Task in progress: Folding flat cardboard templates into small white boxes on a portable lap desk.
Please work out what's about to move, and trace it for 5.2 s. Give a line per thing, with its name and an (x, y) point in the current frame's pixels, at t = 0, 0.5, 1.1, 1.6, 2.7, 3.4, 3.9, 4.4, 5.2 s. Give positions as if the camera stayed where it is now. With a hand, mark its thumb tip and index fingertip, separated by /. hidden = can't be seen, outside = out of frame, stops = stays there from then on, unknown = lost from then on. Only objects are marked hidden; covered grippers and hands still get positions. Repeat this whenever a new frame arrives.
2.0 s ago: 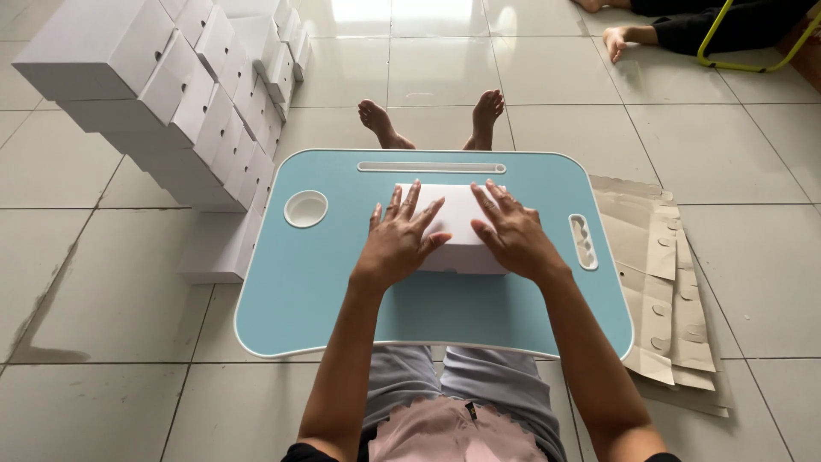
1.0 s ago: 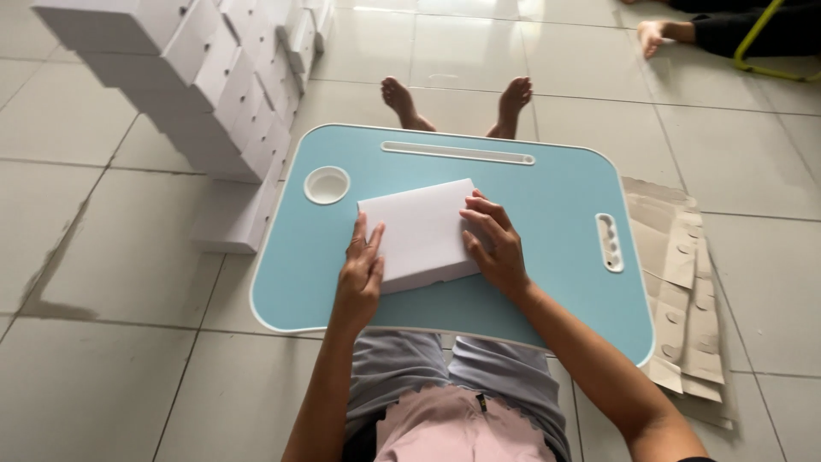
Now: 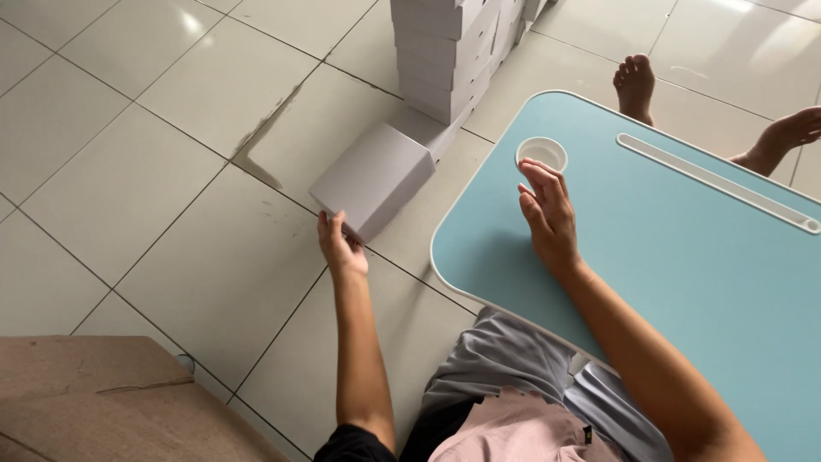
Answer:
small white folded box: (373, 182) (399, 141) (412, 133) stops
left hand: (337, 206)/(317, 207) (387, 155)/(368, 171) (399, 154)/(383, 160) (405, 158)/(386, 159) (702, 262)/(713, 227) (765, 293)/(777, 256) (760, 289)/(771, 252) (766, 287)/(777, 250) (765, 285)/(776, 248)
right hand: (523, 193)/(522, 165) (505, 199)/(505, 167) (504, 205)/(502, 177) (502, 210)/(499, 188) (777, 288)/(797, 268) (754, 417)/(762, 401) (778, 410)/(778, 400) outside (811, 405)/(811, 389)

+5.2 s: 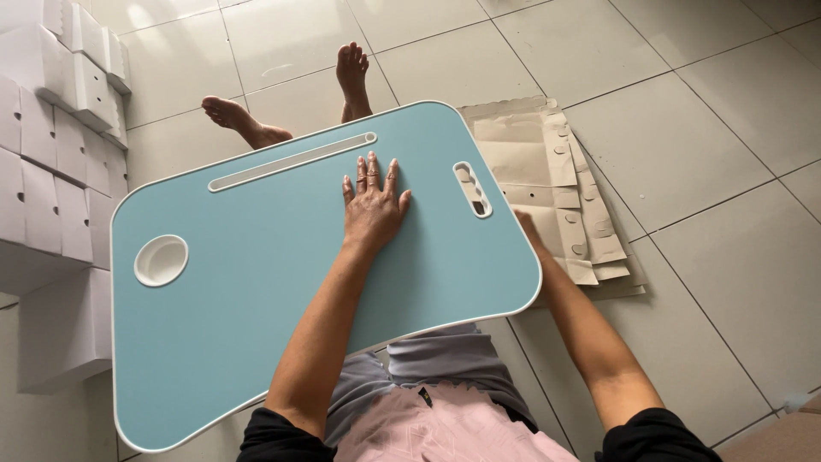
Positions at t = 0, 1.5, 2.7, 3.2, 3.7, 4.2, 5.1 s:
brown and white cardboard box template: (529, 195) (235, 246) (220, 264) (221, 261) (240, 254) (215, 288) (275, 231)
left hand: (407, 191)/(392, 163) (231, 223)/(202, 183) (299, 321)/(269, 283) (379, 338)/(364, 298) (329, 357)/(302, 311) (297, 377)/(292, 357) (243, 227)/(214, 191)
right hand: (502, 223)/(496, 213) (367, 295)/(347, 255) (430, 253)/(426, 240) (353, 345)/(349, 289) (428, 330)/(434, 254) (464, 315)/(453, 296) (391, 150)/(388, 141)

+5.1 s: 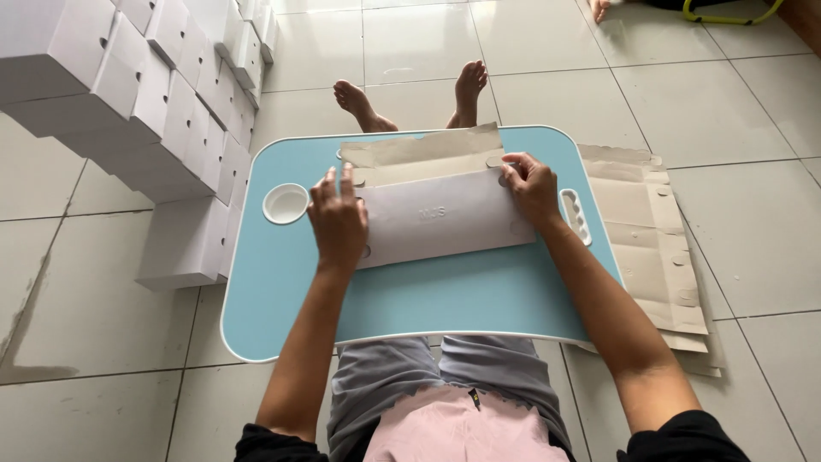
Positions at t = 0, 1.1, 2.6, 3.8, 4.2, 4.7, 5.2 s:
left hand: (358, 202)/(348, 165) (452, 229)/(450, 198) (399, 185)/(383, 161) (467, 246)/(463, 211) (415, 209)/(406, 178) stops
right hand: (505, 167)/(503, 159) (431, 142)/(436, 123) (399, 188)/(401, 167) (479, 178)/(484, 155) (467, 176)/(472, 153) (436, 192)/(439, 167) (435, 189)/(447, 164)

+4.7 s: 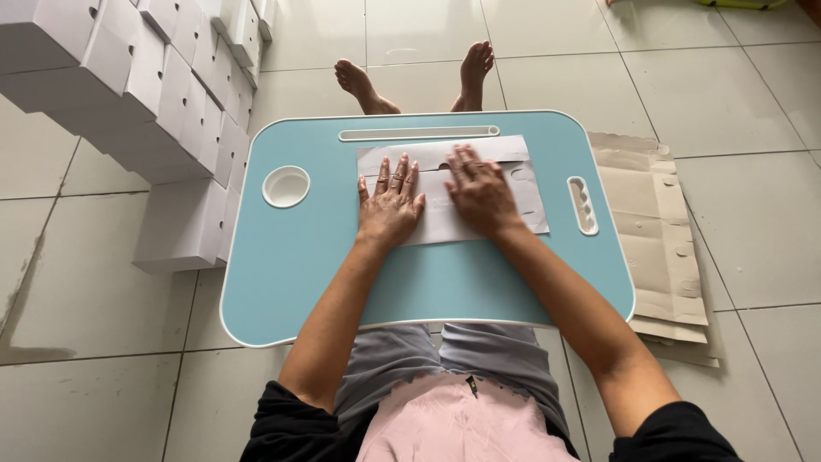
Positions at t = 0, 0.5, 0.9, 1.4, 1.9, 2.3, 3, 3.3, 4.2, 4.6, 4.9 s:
left hand: (421, 196)/(414, 167) (420, 195)/(414, 167) (420, 195)/(416, 166) (473, 181)/(468, 154) (401, 172)/(395, 146) (405, 174)/(394, 145) (405, 173)/(395, 144) (405, 173)/(394, 143) (403, 167)/(397, 137) (405, 159)/(406, 132) (424, 190)/(414, 148)
right hand: (444, 180)/(447, 154) (443, 178)/(455, 151) (465, 166)/(479, 141) (480, 164)/(494, 138) (477, 168)/(486, 142) (412, 199)/(412, 172) (453, 193)/(467, 165) (404, 214)/(408, 182) (456, 188)/(463, 164) (456, 186)/(465, 157) (473, 180)/(478, 171)

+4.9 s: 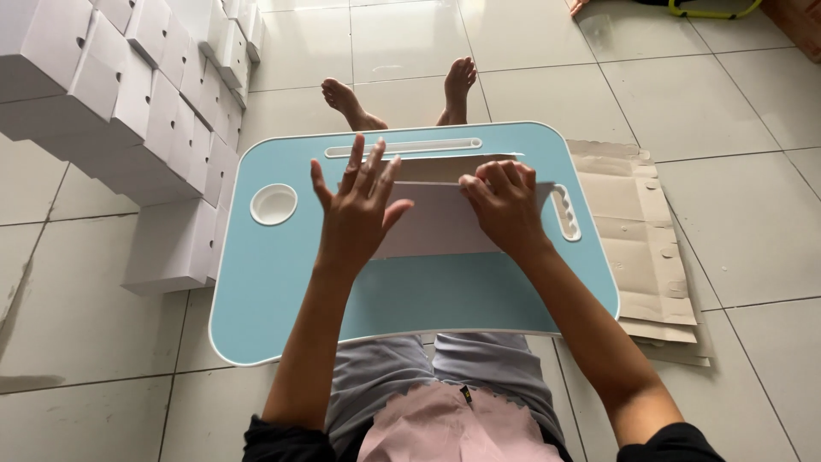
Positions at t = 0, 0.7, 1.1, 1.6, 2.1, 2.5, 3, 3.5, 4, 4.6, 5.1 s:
brown and white cardboard box template: (443, 208) (452, 244) (443, 235) (443, 239) (443, 239) (444, 249) (445, 247) (443, 237) (441, 234) stops
left hand: (412, 201)/(400, 161) (426, 350)/(426, 324) (397, 333)/(400, 316) (374, 339)/(347, 303) (363, 349)/(358, 346) (367, 351)/(361, 355) (406, 367)/(402, 330) (436, 368)/(480, 327) (435, 364)/(479, 324) (438, 368)/(481, 326) (347, 290)/(349, 254)
right hand: (459, 190)/(463, 181) (446, 354)/(445, 324) (512, 313)/(521, 286) (521, 318)/(540, 276) (547, 332)/(561, 275) (543, 340)/(543, 345) (489, 374)/(499, 332) (510, 361)/(480, 340) (541, 257)/(543, 228) (468, 259)/(482, 225) (464, 263)/(479, 225)

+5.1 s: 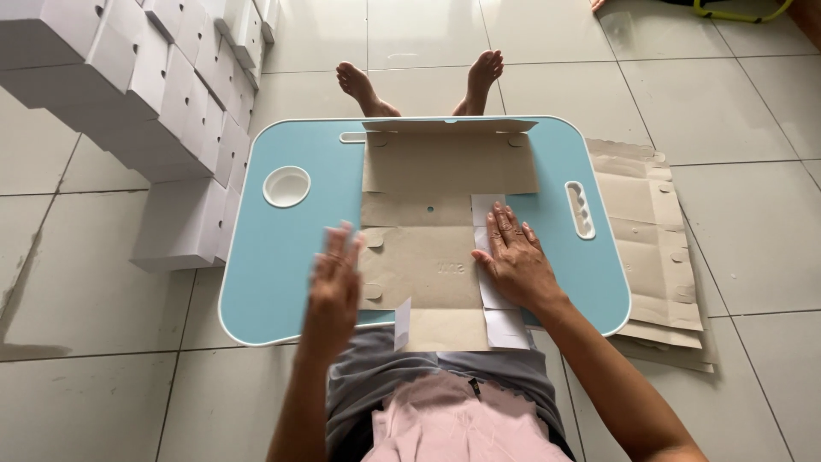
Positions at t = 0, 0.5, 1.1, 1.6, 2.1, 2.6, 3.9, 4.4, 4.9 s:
left hand: (357, 276)/(361, 239) (358, 256)/(359, 218) (483, 261)/(483, 218) (488, 265)/(488, 226) (493, 267)/(489, 229) (371, 168)/(359, 143) (429, 164)/(405, 103) (438, 154)/(416, 130) (381, 122)/(378, 101)
right hand: (474, 254)/(490, 217) (474, 255)/(489, 217) (477, 253)/(488, 216) (529, 150)/(526, 133) (472, 159)/(471, 142) (463, 169)/(469, 147) (478, 154)/(476, 126) (460, 140)/(471, 124) (548, 115)/(528, 114)

